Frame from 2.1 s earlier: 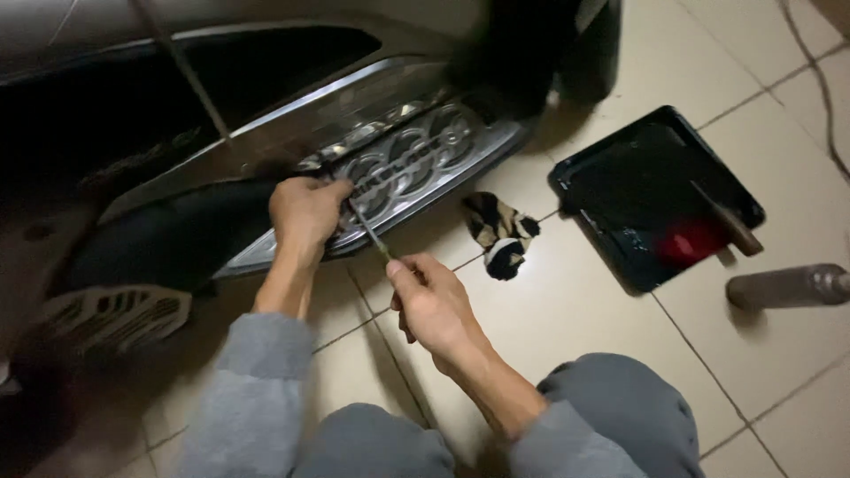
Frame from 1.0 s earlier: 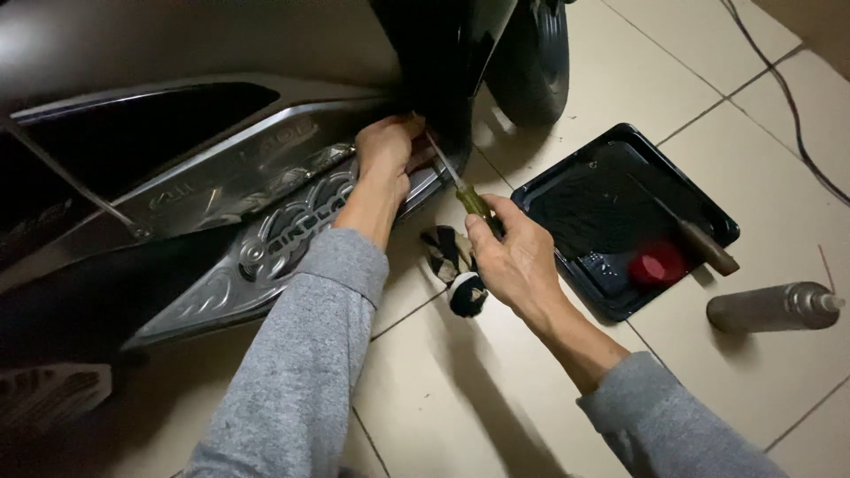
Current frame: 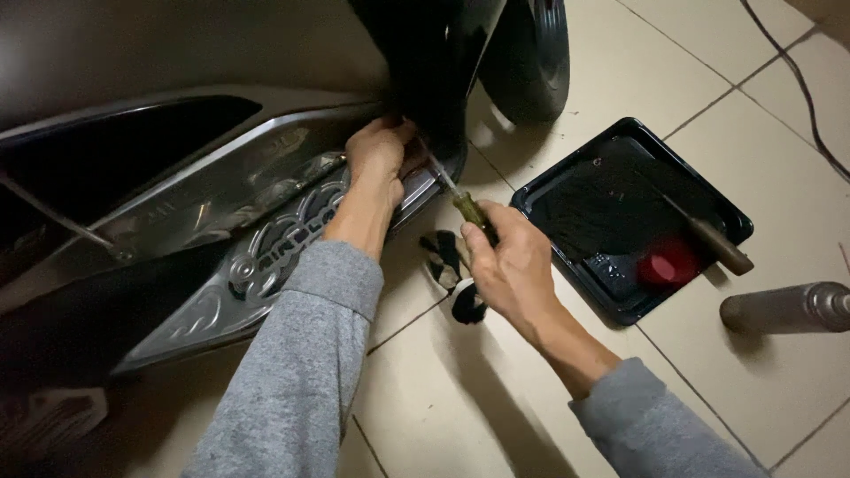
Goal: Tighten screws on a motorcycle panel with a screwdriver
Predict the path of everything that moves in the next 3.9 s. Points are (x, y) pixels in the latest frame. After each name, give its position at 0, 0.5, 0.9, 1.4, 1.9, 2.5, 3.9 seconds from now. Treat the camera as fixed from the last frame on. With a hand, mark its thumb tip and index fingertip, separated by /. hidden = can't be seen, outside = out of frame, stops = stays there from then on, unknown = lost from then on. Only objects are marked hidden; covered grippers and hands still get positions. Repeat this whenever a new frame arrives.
left hand: (417, 118)/(413, 116) (413, 126)/(417, 129) (419, 127)/(422, 132) (420, 125)/(420, 131) (418, 119)/(414, 129) (417, 121)/(417, 124) (324, 114)/(314, 126)
right hand: (463, 228)/(468, 210) (469, 225)/(478, 212) (489, 239)/(484, 236) (481, 260)/(503, 226) (465, 261)/(487, 227) (476, 233)/(465, 235) (475, 223)/(472, 226)

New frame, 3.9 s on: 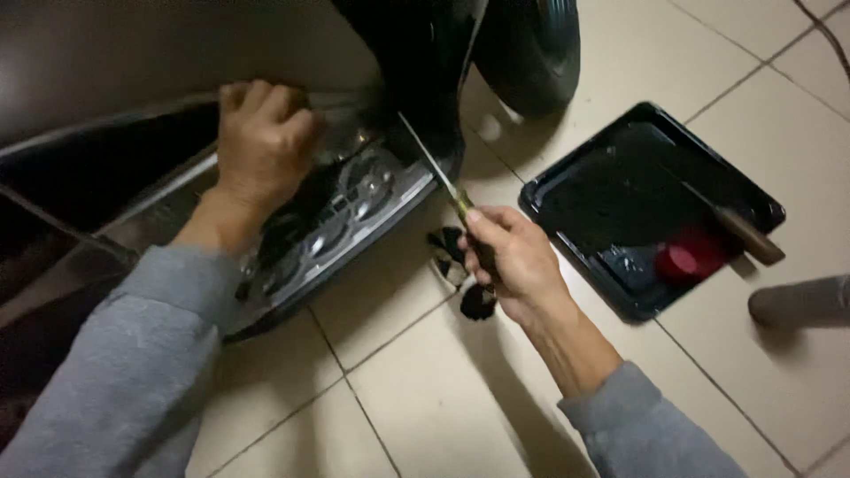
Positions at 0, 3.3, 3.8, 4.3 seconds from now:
green-handled screwdriver: (454, 195) (595, 425) hidden hidden
black and beige striped cloth: (460, 272) (258, 208) (518, 288) (530, 305)
left hand: (315, 111)/(305, 123) (252, 192)/(252, 147) (504, 298)/(509, 258) (539, 401)/(525, 343)
right hand: (469, 214)/(468, 218) (575, 441)/(580, 450) (520, 354)/(513, 303) unknown

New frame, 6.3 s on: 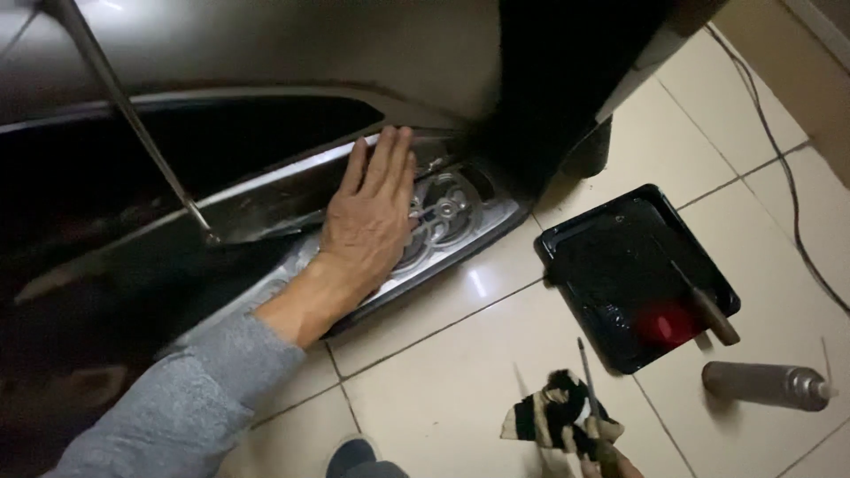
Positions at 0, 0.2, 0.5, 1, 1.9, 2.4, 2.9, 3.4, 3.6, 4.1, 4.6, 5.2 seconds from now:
green-handled screwdriver: hidden (575, 419) (582, 398) (639, 357) (659, 252) (656, 249) (677, 253) (688, 256) (688, 258) (661, 274) (623, 239) (524, 316)
left hand: (411, 218)/(411, 155) (412, 217)/(412, 158) (413, 224)/(417, 165) (473, 270)/(461, 208) (475, 260)/(462, 205) (469, 266)/(457, 209) (468, 266)/(458, 209) (475, 265)/(452, 210) (485, 265)/(461, 212) (493, 253)/(489, 234) (560, 239)/(570, 234) (467, 183)/(477, 183)

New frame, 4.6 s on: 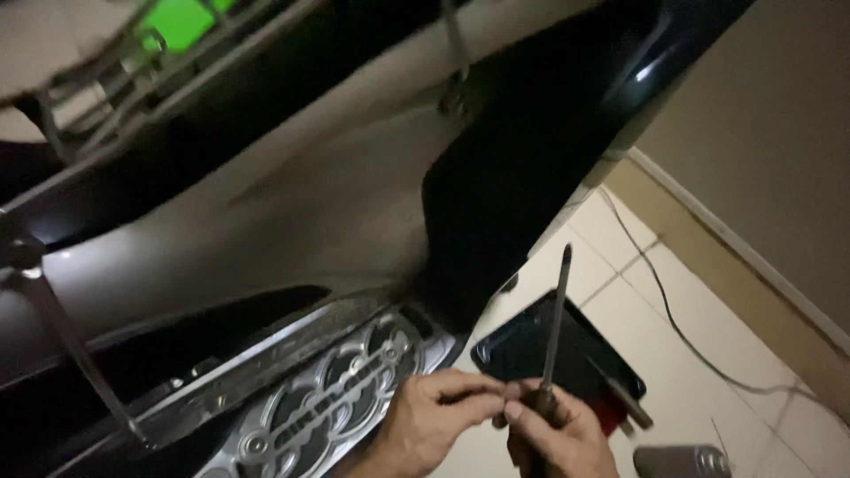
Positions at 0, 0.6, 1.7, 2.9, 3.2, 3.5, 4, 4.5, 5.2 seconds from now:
green-handled screwdriver: (547, 378) (477, 458) outside (414, 419) (412, 397) (417, 387) (418, 379) (412, 376) (399, 368)
left hand: (500, 402)/(507, 393) (412, 338)/(421, 337) (410, 339)/(419, 335) (470, 296)/(477, 302) (472, 286)/(477, 297) (475, 278)/(478, 293) (478, 274)/(480, 289) (438, 333)/(446, 349) (444, 330)/(437, 336)
right hand: (508, 403)/(505, 397) outside outside (419, 428)/(398, 415) (419, 403)/(396, 389) (423, 391)/(401, 379) (422, 388)/(401, 374) (421, 382)/(399, 373) (390, 379)/(374, 372)

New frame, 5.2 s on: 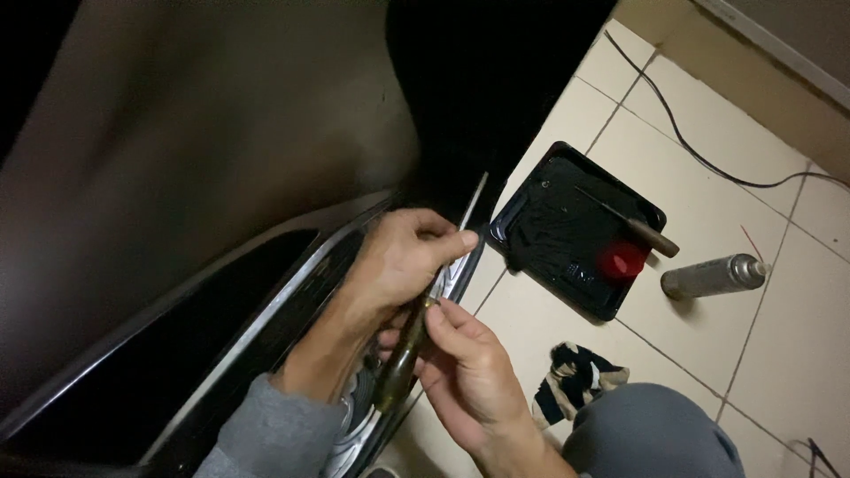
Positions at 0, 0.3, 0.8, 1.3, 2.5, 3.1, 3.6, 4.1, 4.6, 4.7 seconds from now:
green-handled screwdriver: (433, 295) (435, 293) (430, 290) (430, 291) (428, 292) (422, 285) stops
left hand: (473, 235)/(463, 244) (471, 235)/(470, 251) (457, 237)/(459, 255) (399, 372)/(391, 350) (424, 365)/(399, 334) (402, 358)/(392, 332) (412, 356)/(389, 321) (370, 328)/(409, 317) (383, 318)/(419, 343) (380, 315)/(413, 340)
right hand: (427, 310)/(406, 308) (430, 310)/(419, 304) (436, 299)/(429, 284) (441, 296)/(424, 278) (452, 235)/(442, 225) (446, 236)/(440, 225) (447, 231)/(438, 219) (452, 223)/(451, 223) (448, 218)/(454, 225) (453, 213)/(453, 221)

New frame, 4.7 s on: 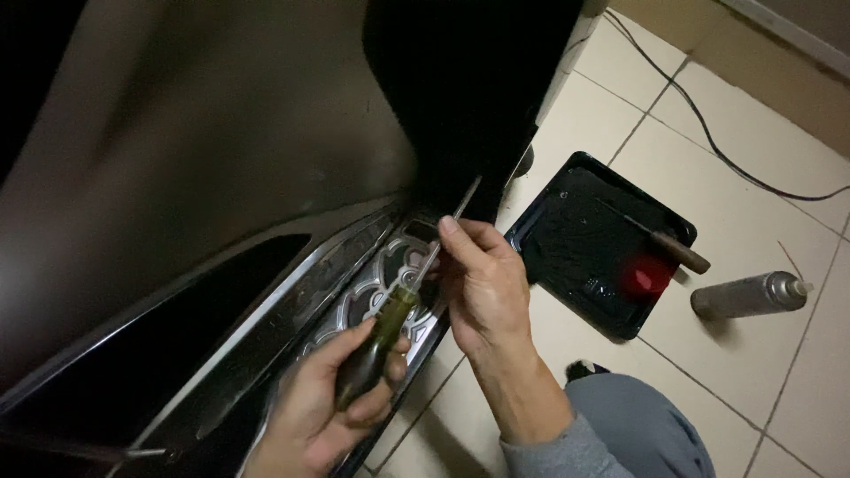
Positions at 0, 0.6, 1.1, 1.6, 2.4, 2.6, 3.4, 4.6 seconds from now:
green-handled screwdriver: (410, 289) (410, 288) (417, 295) (416, 291) (416, 292) (419, 289) (413, 283) (430, 291)
left hand: (372, 319)/(404, 346) (373, 310)/(388, 330) (385, 310)/(416, 340) (401, 330)/(407, 353) (415, 336)/(390, 298) (388, 318)/(435, 329) (402, 328)/(384, 289) (393, 319)/(384, 307)

